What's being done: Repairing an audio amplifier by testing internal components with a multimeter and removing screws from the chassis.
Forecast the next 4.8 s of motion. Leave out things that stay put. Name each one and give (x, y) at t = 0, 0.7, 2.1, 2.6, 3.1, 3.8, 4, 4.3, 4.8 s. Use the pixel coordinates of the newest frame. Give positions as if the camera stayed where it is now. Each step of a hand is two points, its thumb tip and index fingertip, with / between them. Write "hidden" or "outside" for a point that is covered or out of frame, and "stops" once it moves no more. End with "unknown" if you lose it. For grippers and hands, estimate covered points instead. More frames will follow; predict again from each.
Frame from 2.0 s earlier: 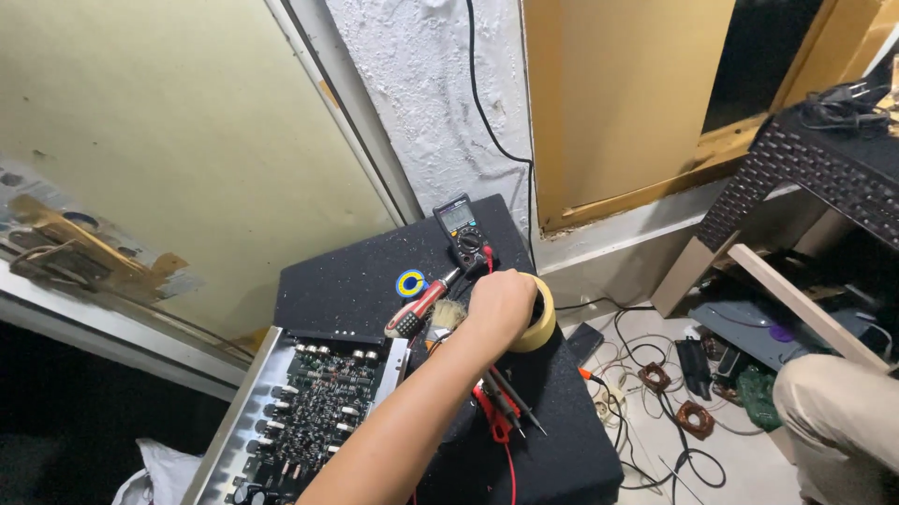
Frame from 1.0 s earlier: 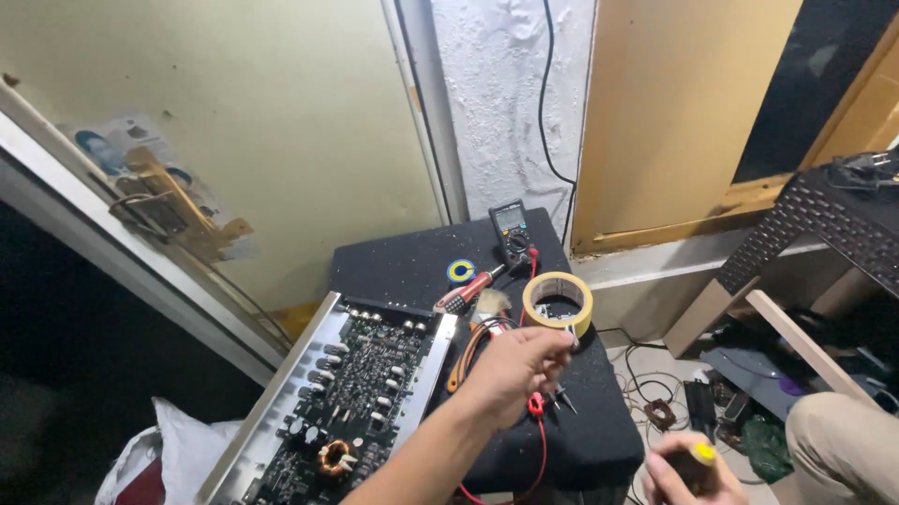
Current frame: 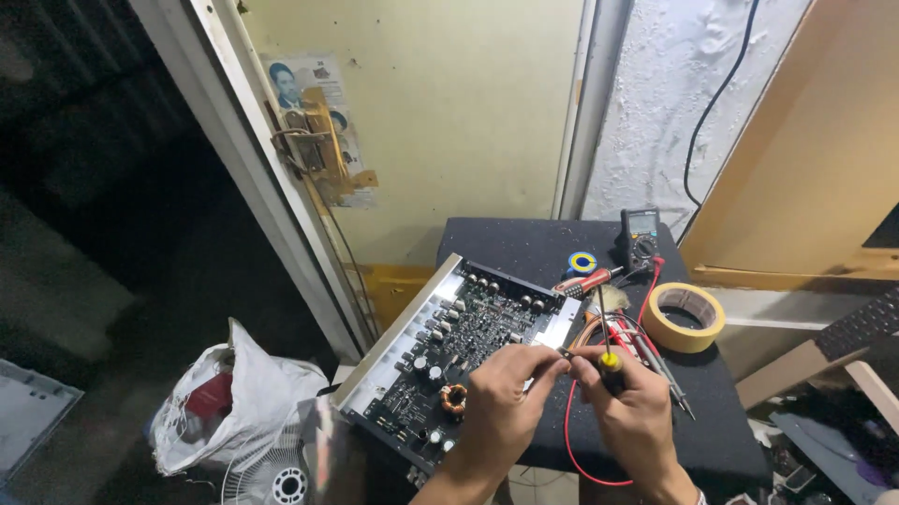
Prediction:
yellow and black screwdriver: (610, 363) (593, 367) (561, 376) (545, 381) (544, 384) (548, 398) (538, 387) (537, 390) (534, 395)
small metal clamp plate with screw: (566, 356) (556, 356) (477, 361) (475, 362) (480, 364) (502, 396) (501, 393) (499, 402) (497, 406)
left hand: (565, 365)/(559, 362) (562, 368)/(562, 359) (477, 370)/(479, 357) (466, 364)/(474, 358) (471, 367)/(475, 362) (502, 389)/(498, 394) (497, 394)/(495, 405) (491, 389)/(495, 400) (488, 392)/(490, 412)
right hand: (580, 364)/(576, 360) (567, 367)/(562, 365) (593, 405)/(604, 384) (579, 402)/(583, 395) (577, 404)/(577, 399) (590, 425)/(575, 410) (575, 415)/(563, 400) (569, 403)/(566, 399) (570, 410)/(563, 404)

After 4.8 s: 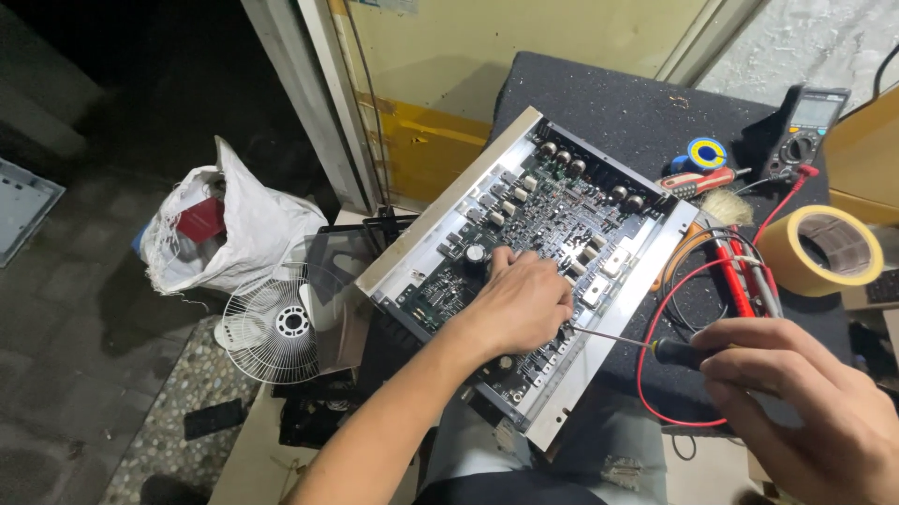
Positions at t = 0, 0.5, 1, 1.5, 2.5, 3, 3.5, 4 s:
yellow and black screwdriver: (660, 349) (657, 341) (642, 327) (630, 324) (635, 319) (626, 319) stops
left hand: (559, 307)/(556, 330) (561, 307)/(563, 334) (568, 315)/(560, 333) (566, 346)/(553, 327) (551, 337)/(563, 324) (559, 340)/(555, 332) (565, 337)/(571, 319) (561, 337)/(573, 319)
right hand: (717, 384)/(710, 375) (717, 371)/(703, 356) (694, 340)/(679, 333) (668, 335)/(656, 328) (647, 323)/(653, 304) (627, 317)/(642, 301) (629, 336)/(636, 325) (627, 334)/(653, 331)

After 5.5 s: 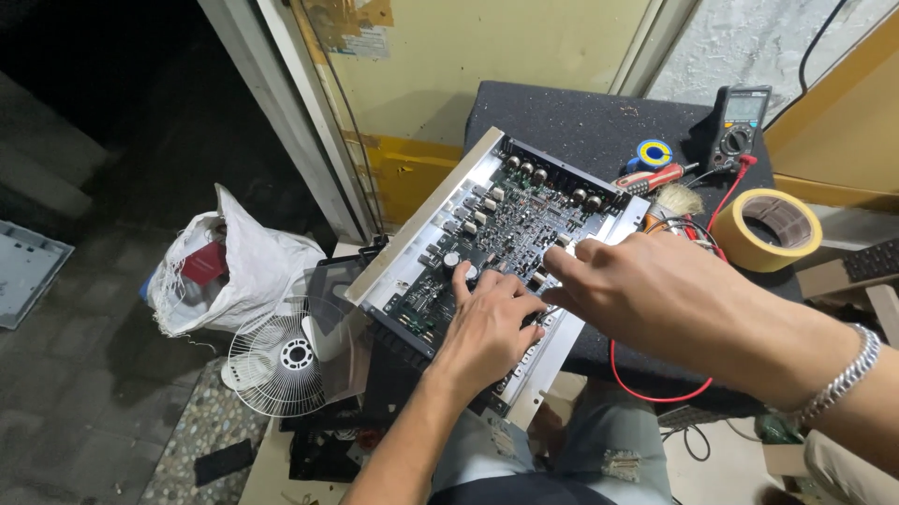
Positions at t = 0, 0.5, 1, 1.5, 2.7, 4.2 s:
right hand: (551, 303)/(581, 278) (560, 279)/(588, 267) (582, 298)/(576, 295) (531, 305)/(575, 286) (581, 300)/(577, 292) (573, 284)/(595, 281)

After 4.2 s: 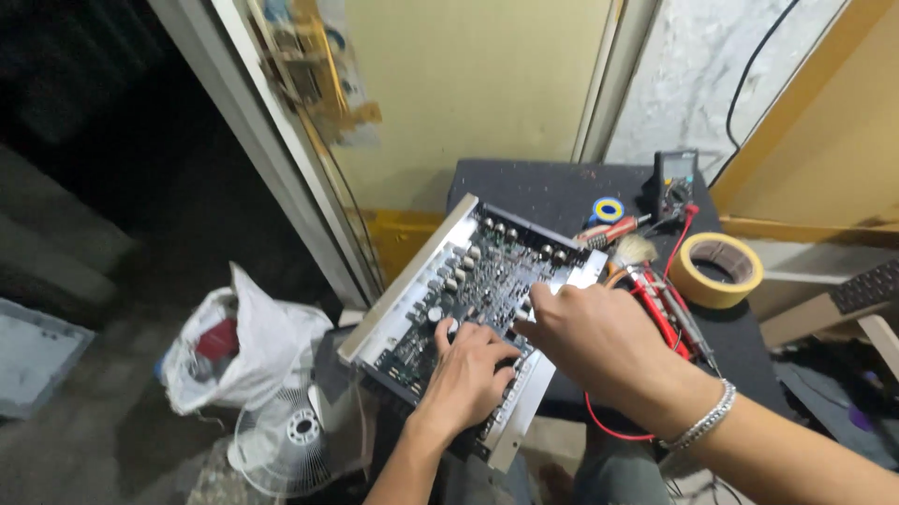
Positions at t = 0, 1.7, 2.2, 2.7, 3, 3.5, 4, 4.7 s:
yellow and black screwdriver: (525, 334) (825, 345) (841, 252) outside outside outside outside (650, 281)
open amplifier chassis with circuit board: (473, 323) (478, 279) (485, 263) (498, 241) stops
small metal clamp plate with screw: hidden hidden hidden hidden hidden hidden (645, 250) (433, 261)
left hand: (512, 369)/(519, 355) (425, 244)/(415, 254) (446, 224)/(409, 218) (700, 271)/(704, 272) (695, 281)/(699, 286) (708, 293)/(704, 298) (645, 257)/(644, 258) (431, 260)/(431, 267)
right hand: (528, 329)/(547, 325) (844, 356)/(848, 352) (876, 262)/(898, 262) outside outside outside outside (694, 277)/(695, 276)

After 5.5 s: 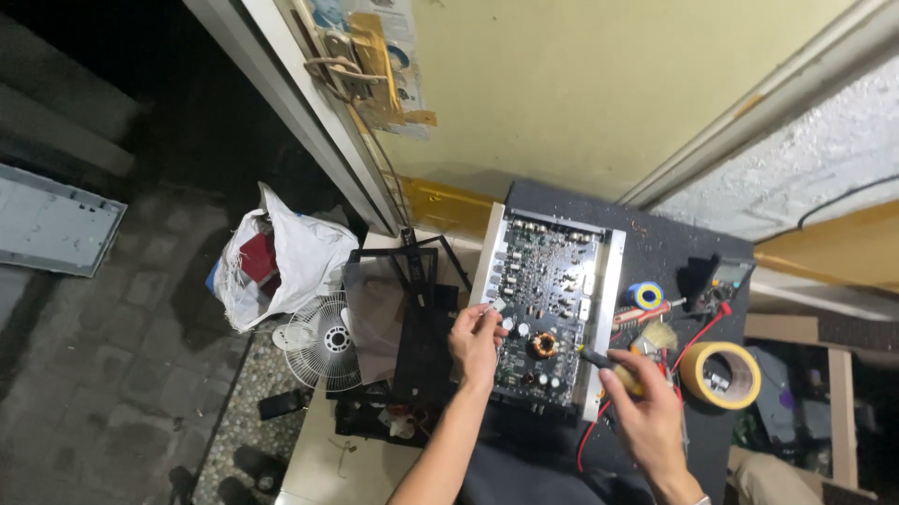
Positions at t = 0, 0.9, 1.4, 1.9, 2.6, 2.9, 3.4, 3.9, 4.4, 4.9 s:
yellow and black screwdriver: (589, 353) (562, 331) (549, 303) (544, 285) (538, 284) (537, 284) (511, 269) (498, 270) (494, 257) (499, 251)
small metal clamp plate with screw: (499, 304) (504, 302) (496, 304) (499, 296) (498, 295) (498, 295) (495, 285) stops
left hand: (493, 311)/(492, 306) (501, 312)/(498, 302) (501, 297)/(501, 297) (496, 293)/(496, 292) (492, 301)/(495, 300) (493, 306)/(495, 301) (489, 295)/(492, 278) (495, 297)/(490, 278) stops
right hand: (605, 375)/(610, 357) (577, 351)/(580, 328) (565, 316)/(557, 304) (558, 296)/(553, 286) (550, 296)/(555, 293) (548, 297)/(553, 292) (531, 276)/(522, 275) (508, 268)/(514, 267) (513, 275)/(500, 259) (514, 273)/(500, 255)

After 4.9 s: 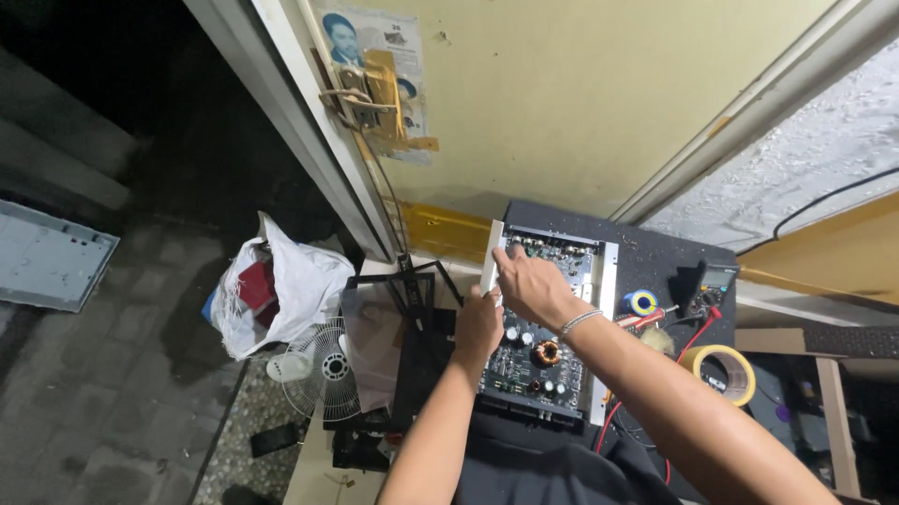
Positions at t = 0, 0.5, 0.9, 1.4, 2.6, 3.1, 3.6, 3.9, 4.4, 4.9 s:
yellow and black screwdriver: (503, 261) (505, 262) (495, 261) (510, 276) (799, 502) outside outside outside (661, 431) (637, 396)
small metal clamp plate with screw: hidden hidden hidden hidden hidden hidden hidden (744, 390) (635, 424) (603, 397)
left hand: (501, 306)/(497, 290) (501, 305)/(497, 287) (499, 303)/(496, 290) (501, 305)/(498, 288) (629, 312)/(633, 305) (711, 373)/(704, 377) (714, 386)/(709, 384) (740, 388)/(737, 389) (638, 434)/(633, 437) (600, 404)/(603, 397)
right hand: (518, 281)/(503, 265) (515, 271)/(511, 268) (515, 279)/(500, 264) (515, 266)/(521, 264) outside outside outside outside (643, 434)/(636, 422) (610, 396)/(612, 397)

